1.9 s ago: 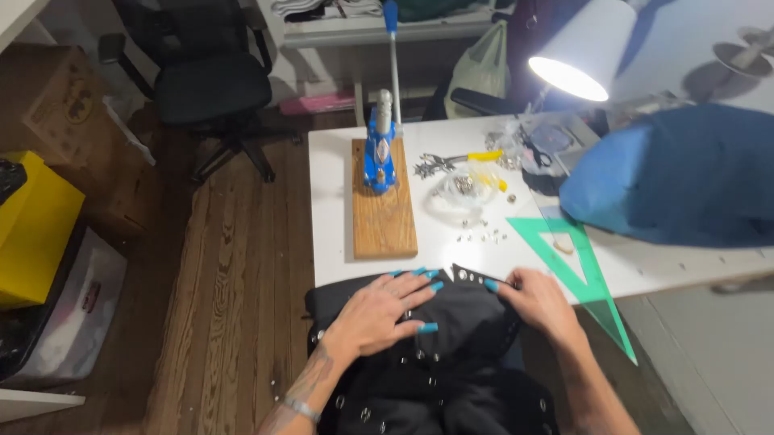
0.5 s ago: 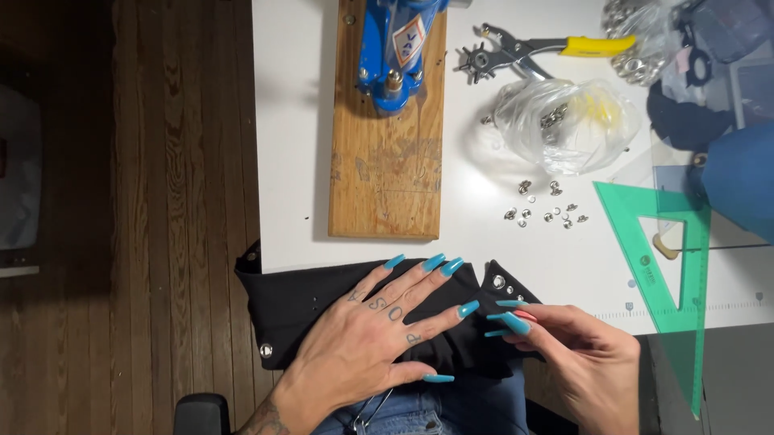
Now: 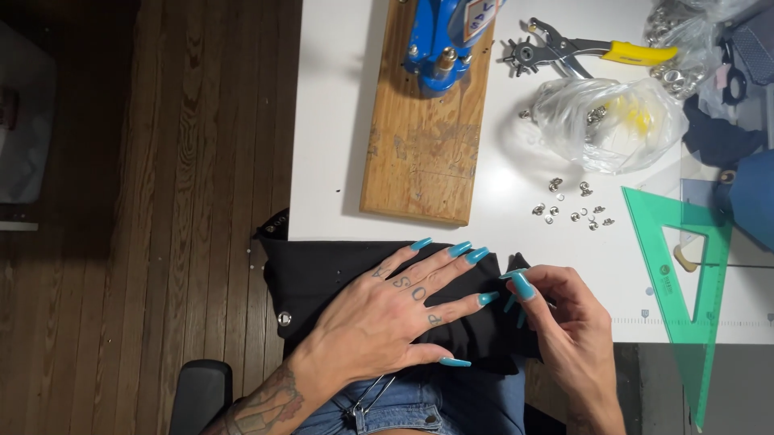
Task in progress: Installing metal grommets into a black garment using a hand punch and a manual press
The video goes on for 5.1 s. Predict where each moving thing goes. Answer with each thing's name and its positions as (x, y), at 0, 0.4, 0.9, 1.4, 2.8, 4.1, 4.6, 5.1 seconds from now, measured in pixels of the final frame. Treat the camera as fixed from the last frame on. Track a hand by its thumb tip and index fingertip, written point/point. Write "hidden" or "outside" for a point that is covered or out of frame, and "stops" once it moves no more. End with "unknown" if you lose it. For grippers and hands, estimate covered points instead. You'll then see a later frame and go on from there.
black garment with grommets: (405, 308) (393, 312) (391, 311) (390, 306) (390, 308) (389, 313) (392, 309) (397, 311)
left hand: (452, 358)/(488, 295) (445, 361)/(480, 298) (444, 358)/(476, 298) (441, 351)/(473, 296) (444, 356)/(475, 299) (441, 357)/(470, 302) (441, 355)/(472, 302) (445, 357)/(479, 303)
right hand: (518, 285)/(518, 284) (506, 284)/(540, 272) (498, 278)/(537, 273) (501, 276)/(537, 277) (503, 255)/(547, 262) (492, 260)/(537, 266) (503, 261)/(549, 267) (537, 262)/(589, 270)

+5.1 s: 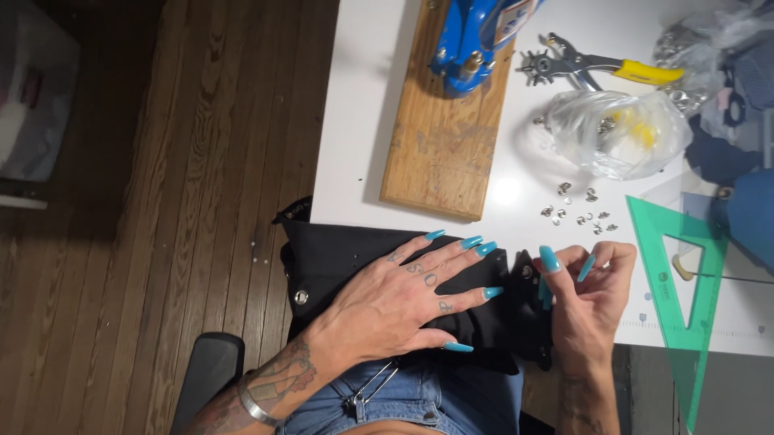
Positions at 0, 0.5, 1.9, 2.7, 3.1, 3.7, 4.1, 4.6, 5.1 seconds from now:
black garment with grommets: (411, 296) (409, 294) (440, 301) (475, 338) (471, 351) (478, 375) (484, 419) stops
yellow-handled hole punch pliers: (593, 65) (593, 65) (593, 65) (593, 65) (593, 73) (712, 75) (513, 291) (501, 314) (489, 354)
left hand: (454, 342)/(490, 292) (457, 343)/(491, 290) (464, 349)/(509, 291) (449, 296)/(488, 279) (482, 277)/(493, 254) (503, 305)/(494, 257) (464, 294)/(449, 297) (464, 301)/(464, 298) (475, 317)/(474, 311)
right hand: (546, 258)/(595, 267) (511, 281)/(544, 281) (513, 335)/(514, 287) (718, 187)/(750, 145) (653, 130)/(647, 69) (741, 122)/(763, 96) (568, 296)/(595, 306) (552, 374)/(606, 333) (519, 429)/(475, 378)

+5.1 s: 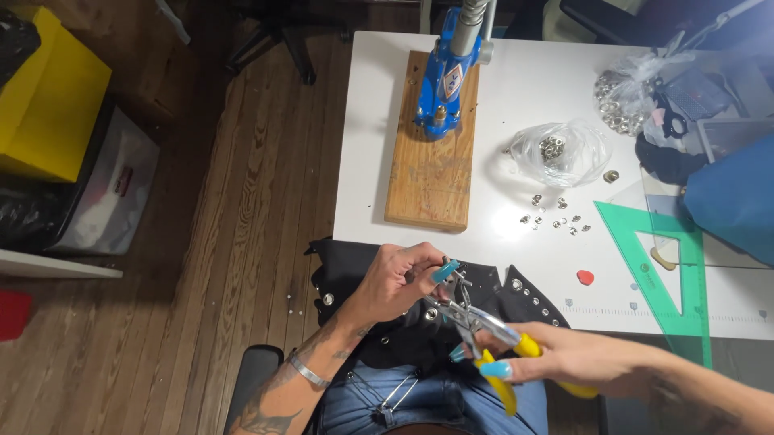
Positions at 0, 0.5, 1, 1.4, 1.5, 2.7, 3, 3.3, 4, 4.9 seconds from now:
black garment with grommets: (429, 317) (440, 302) (441, 303) (441, 289) (440, 287) (436, 278) stops
yellow-handled hole punch pliers: (475, 324) (554, 355) (587, 341) (565, 309) (559, 302) (543, 302) stops
left hand: (446, 274)/(450, 276) (468, 259)/(471, 239) (477, 274)/(474, 263) (477, 273)/(476, 255) (474, 271)/(476, 253) (471, 263)/(472, 246) stops
right hand: (499, 372)/(469, 349) (610, 433)/(563, 352) (670, 382)/(611, 314) (637, 349)/(578, 280) (625, 343)/(586, 276) (607, 338)/(584, 286) (611, 339)/(586, 285) (613, 337)/(588, 287) (613, 334)/(586, 288) (594, 298)/(591, 282)

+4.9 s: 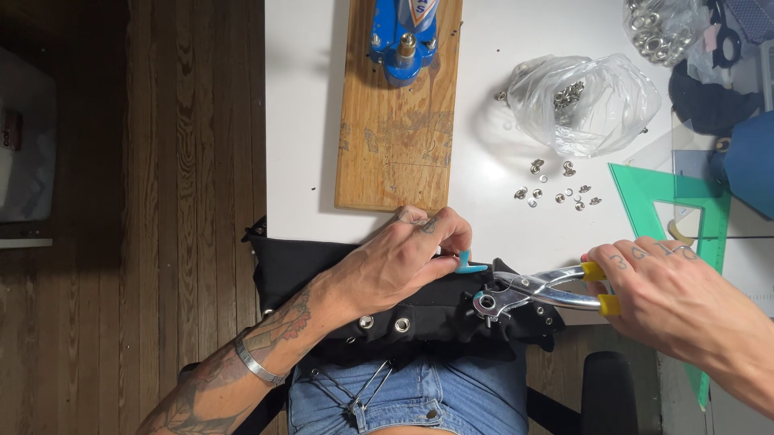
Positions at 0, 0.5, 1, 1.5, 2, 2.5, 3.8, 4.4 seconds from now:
yellow-handled hole punch pliers: (542, 290) (538, 277) (549, 275) (560, 271) (539, 267) (541, 267) (543, 271) (644, 239)
right hand: (602, 284)/(600, 264) (588, 254)/(593, 247) (616, 298)/(596, 241) (619, 287)/(601, 228) (610, 284)/(585, 231) (620, 280)/(598, 251) (597, 249)/(601, 246) (674, 277)/(658, 216)

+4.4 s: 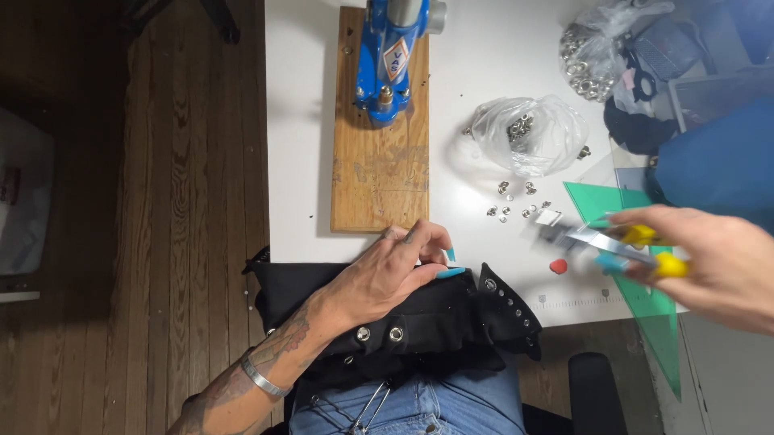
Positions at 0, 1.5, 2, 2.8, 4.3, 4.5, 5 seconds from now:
black garment with grommets: (411, 324) (436, 360) (445, 365) (406, 330) (429, 399) (440, 429) outside
yellow-handled hole punch pliers: (601, 242) (622, 161) (627, 165) stops
left hand: (442, 271)/(443, 253) (446, 320)/(439, 306) (442, 331)/(417, 303) (394, 289)/(381, 273) (432, 346)/(447, 300) (417, 403)/(431, 361) outside/(422, 411)
right hand: (630, 272)/(610, 221) (661, 182)/(662, 183) (539, 328)/(551, 275) (513, 246)/(520, 220) (514, 230)/(506, 213) (539, 225)/(563, 218) (507, 222)/(507, 208)

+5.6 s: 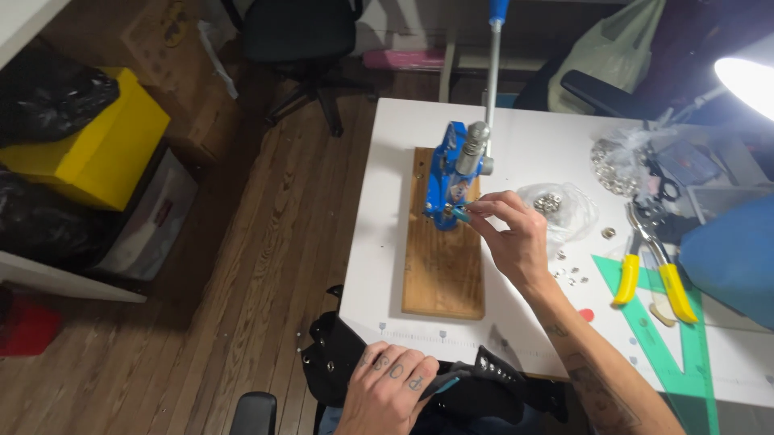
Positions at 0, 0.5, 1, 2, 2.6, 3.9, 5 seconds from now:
black garment with grommets: (441, 396) (432, 385) (426, 352) (433, 298) (428, 299) (428, 301) (435, 315)
left hand: (443, 387)/(432, 372) (434, 357)/(429, 356) (422, 285)/(439, 288) (423, 186)/(427, 201) (428, 191)/(427, 211) (426, 190)/(426, 214) (431, 203)/(431, 212)
right hand: (468, 215)/(471, 209) (451, 212)/(456, 207) (491, 208)/(491, 195) (463, 191)/(467, 210) (463, 200)/(469, 216) (464, 198)/(471, 217) (570, 292)/(579, 265)

